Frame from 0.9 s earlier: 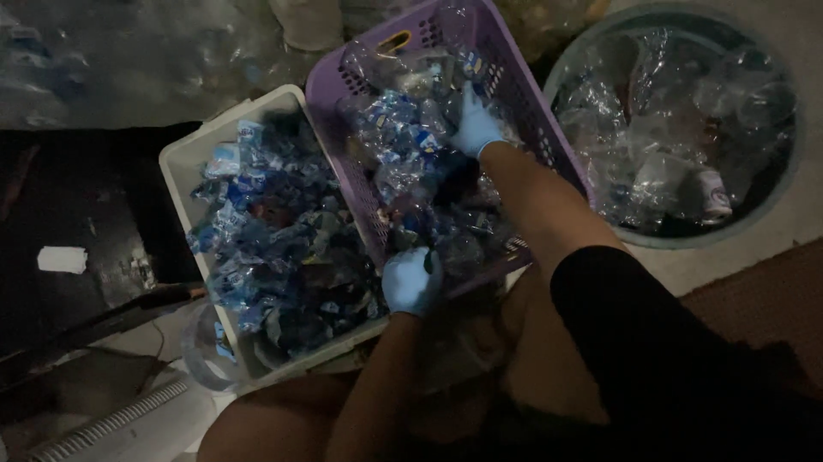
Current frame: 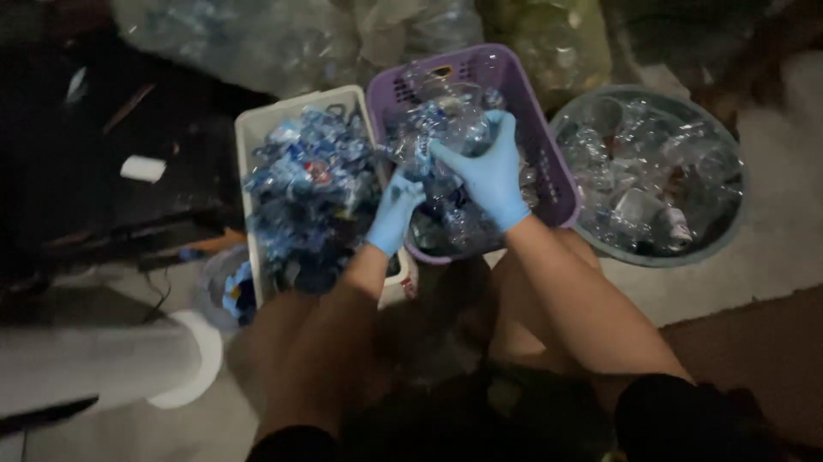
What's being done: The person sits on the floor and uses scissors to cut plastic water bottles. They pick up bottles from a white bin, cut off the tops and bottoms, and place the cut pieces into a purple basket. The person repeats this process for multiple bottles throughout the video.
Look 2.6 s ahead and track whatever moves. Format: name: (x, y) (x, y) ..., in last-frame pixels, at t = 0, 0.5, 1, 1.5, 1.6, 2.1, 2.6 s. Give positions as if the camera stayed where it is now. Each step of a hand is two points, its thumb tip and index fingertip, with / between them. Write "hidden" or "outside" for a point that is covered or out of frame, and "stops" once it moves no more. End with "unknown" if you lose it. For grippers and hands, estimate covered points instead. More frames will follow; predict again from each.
clear plastic water bottle with blue label: (450, 131) (378, 185) (344, 174) (336, 152) (336, 154) (313, 169) (334, 170)
left hand: (420, 184)/(414, 166) (379, 167)/(369, 154) (332, 150)/(333, 148) (307, 130)/(322, 122) (324, 138)/(316, 126) (291, 155)/(288, 139) (299, 166)/(304, 154)
right hand: (429, 147)/(480, 120) (389, 223)/(383, 172) (356, 218)/(355, 197) (357, 199)/(358, 173) (354, 199)/(352, 167) (396, 242)/(385, 241) (393, 251)/(391, 254)

